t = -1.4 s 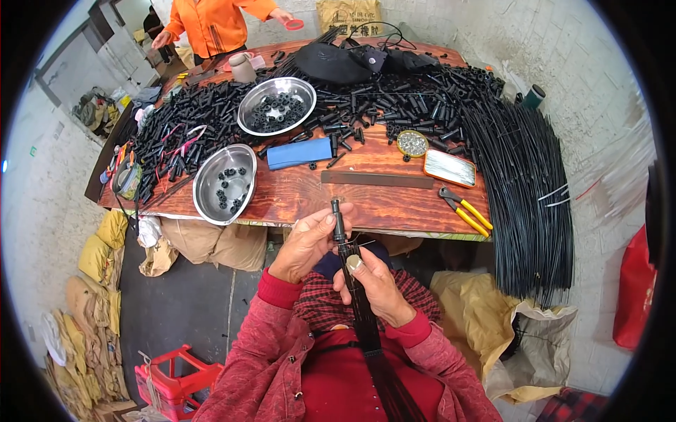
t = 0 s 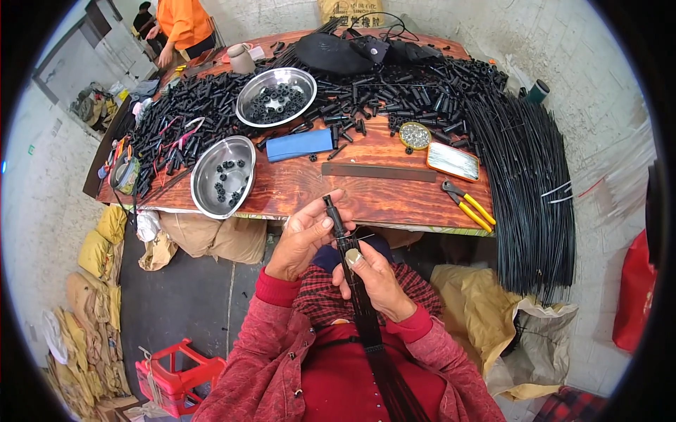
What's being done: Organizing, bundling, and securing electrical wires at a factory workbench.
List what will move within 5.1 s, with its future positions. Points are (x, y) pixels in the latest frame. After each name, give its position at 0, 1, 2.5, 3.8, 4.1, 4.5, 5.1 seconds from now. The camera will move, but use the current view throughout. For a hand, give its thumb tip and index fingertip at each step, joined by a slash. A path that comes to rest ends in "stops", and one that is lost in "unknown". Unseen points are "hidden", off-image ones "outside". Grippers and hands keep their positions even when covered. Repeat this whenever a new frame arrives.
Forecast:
left hand: (332, 219)/(338, 194) (327, 226)/(333, 199) (327, 227)/(332, 207) (326, 247)/(330, 228) (322, 249)/(327, 230) stops

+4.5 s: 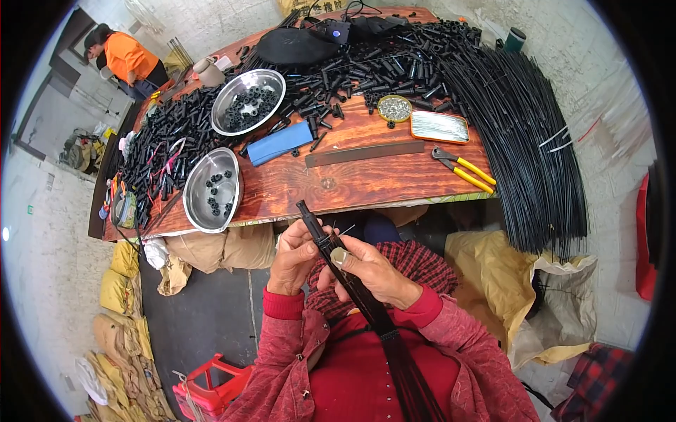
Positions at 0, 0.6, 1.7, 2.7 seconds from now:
bundle of long black rods with plastic tip: (376, 314) (366, 308) (375, 249) (324, 243)
left hand: (314, 247)/(318, 222) (311, 243)/(320, 223) (324, 235)/(315, 198) (302, 185)/(293, 172)
right hand: (338, 249)/(318, 240) (338, 249)/(318, 243) (368, 196)/(358, 196) (316, 186)/(313, 167)

